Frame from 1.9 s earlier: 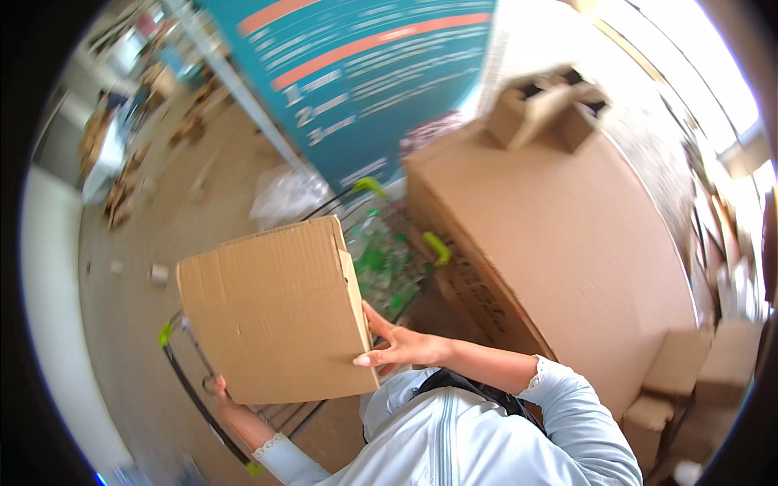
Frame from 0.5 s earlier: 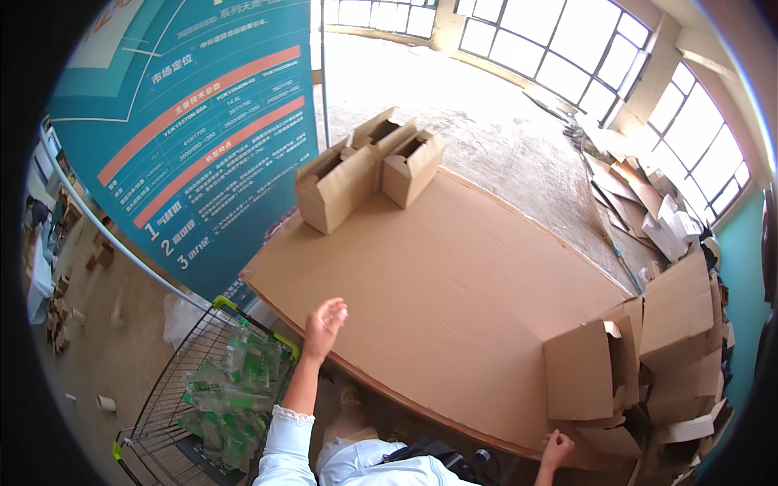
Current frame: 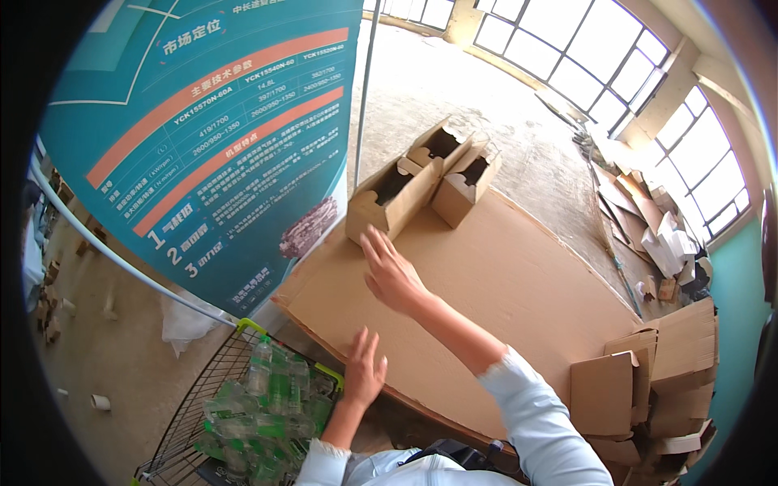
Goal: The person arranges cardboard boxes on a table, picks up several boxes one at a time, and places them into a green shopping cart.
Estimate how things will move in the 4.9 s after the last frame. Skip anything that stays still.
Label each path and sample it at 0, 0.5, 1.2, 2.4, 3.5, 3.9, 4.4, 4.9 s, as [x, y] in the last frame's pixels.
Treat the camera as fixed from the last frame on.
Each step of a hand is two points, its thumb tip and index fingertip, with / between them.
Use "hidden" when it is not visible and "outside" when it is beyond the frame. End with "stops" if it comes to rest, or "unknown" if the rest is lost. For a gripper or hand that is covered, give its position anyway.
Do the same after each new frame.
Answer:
open brown cardboard box: [389, 202] [392, 212] [486, 387] [279, 451] outside [204, 456] [431, 391] [555, 405]
left hand: [384, 360]/[376, 336] [344, 400]/[341, 388] [432, 361]/[432, 353] [247, 464]/[258, 447] outside outside/[183, 469] [364, 418]/[352, 376] [500, 423]/[500, 395]
right hand: [370, 270]/[367, 237] [379, 232]/[377, 233] [543, 413]/[542, 400] [345, 474]/[317, 415] [257, 480]/outside [267, 477]/[259, 444] [450, 452]/[460, 400] [536, 457]/[564, 415]

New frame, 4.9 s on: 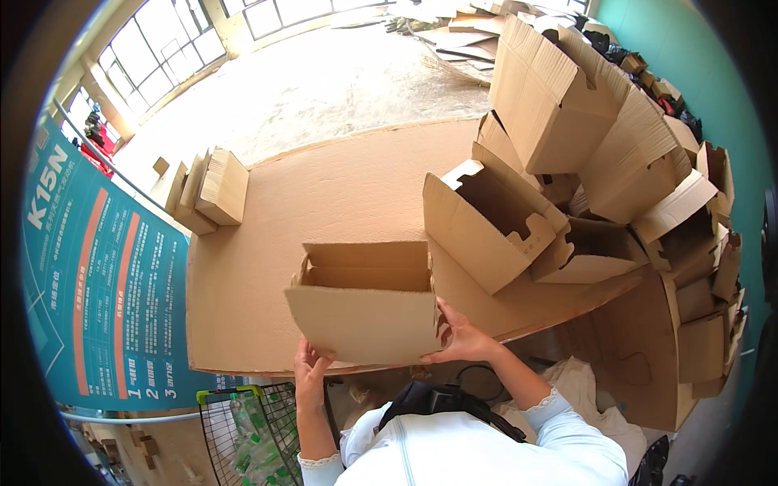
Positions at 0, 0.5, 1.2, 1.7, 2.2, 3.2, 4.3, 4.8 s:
open brown cardboard box: [365, 304] [432, 267] [418, 267] stops
open brown cardboard box: [222, 187] [222, 187] [222, 187] [226, 187] [240, 212] [334, 323] outside outside
left hand: [333, 354]/[321, 327] [354, 347]/[339, 323] [276, 345]/[256, 331] [280, 347]/[261, 331] [276, 344]/[260, 330] [286, 348]/[289, 332] outside outside
right hand: [427, 360]/[431, 293] [449, 324]/[481, 280] [248, 279]/[233, 254] [222, 211]/[225, 202] [258, 237]/[259, 235] [380, 345]/[364, 319] [256, 465]/[278, 461] outside

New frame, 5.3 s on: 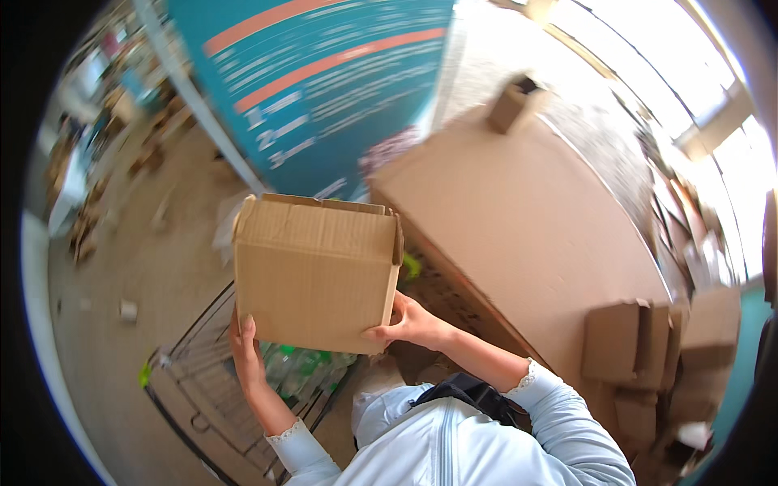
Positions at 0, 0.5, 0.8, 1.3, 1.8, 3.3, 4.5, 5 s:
open brown cardboard box: [316, 275] [606, 277] [651, 277] [676, 209] [650, 287] [650, 276] stops
open brown cardboard box: [515, 103] [515, 103] [515, 103] [515, 103] [515, 103] [534, 253] [469, 295] [328, 298]
left hand: [246, 322]/[247, 298] [533, 312]/[529, 283] [538, 313]/[533, 287] [514, 277]/[517, 251] [514, 281]/[521, 255] [453, 226]/[457, 223] [396, 319]/[408, 306] [289, 330]/[298, 320]
right hand: [373, 336]/[368, 292] [562, 321]/[587, 306] [592, 327]/[612, 307] [645, 231]/[649, 243] [624, 287]/[627, 317] [554, 309]/[550, 298] [512, 343]/[507, 315] [380, 291]/[379, 317]

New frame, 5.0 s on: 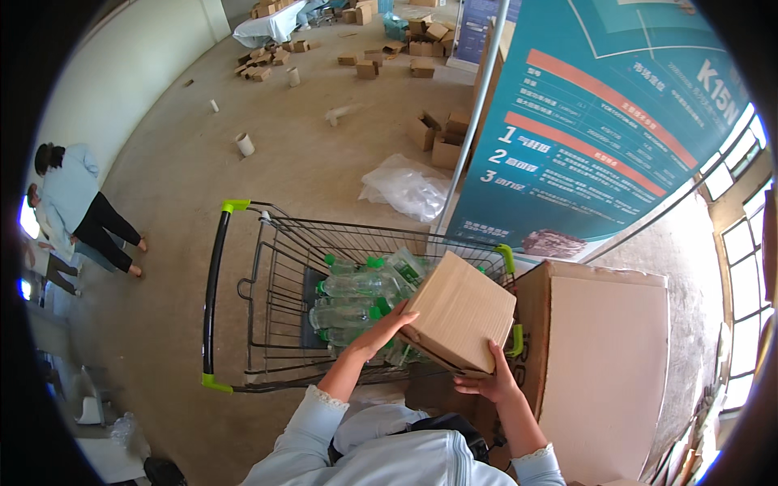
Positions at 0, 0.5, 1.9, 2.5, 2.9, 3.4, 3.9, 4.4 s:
open brown cardboard box: [458, 313] [444, 312] [593, 458] [596, 449] [602, 446] stops
left hand: [415, 308]/[415, 304] [427, 276]/[407, 286] [552, 477]/[567, 454] [513, 443]/[524, 419] [463, 388]/[474, 359] [445, 375]/[454, 346] [459, 289]/[464, 270] [555, 127]/[557, 132]
right hand: [493, 343]/[465, 358] [478, 339]/[441, 356] [544, 476]/outside [550, 466]/[572, 483] [557, 455]/[574, 476] [555, 456]/[570, 475] [541, 482]/[540, 479] [416, 364]/[439, 336]

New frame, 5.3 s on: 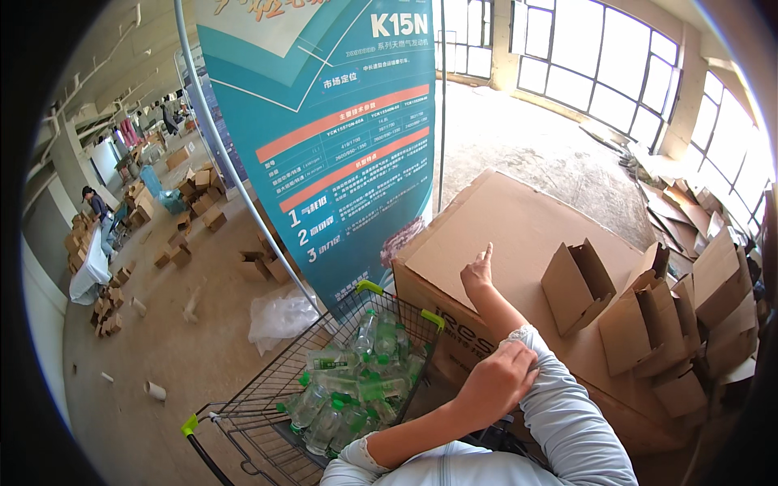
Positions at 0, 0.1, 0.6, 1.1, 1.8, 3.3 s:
open brown cardboard box: [577, 287] [577, 287] [577, 287] [577, 287] [577, 287] [544, 286]
left hand: [536, 368]/[529, 359] [533, 363]/[526, 357] [507, 370]/[508, 361] [479, 356]/[480, 344] [466, 334]/[463, 308] [543, 307]/[553, 289]
right hand: [467, 279]/[471, 275] [470, 277]/[475, 273] [462, 228]/[466, 227] [498, 210]/[495, 209] [537, 340]/[534, 325] [623, 245]/[627, 225]

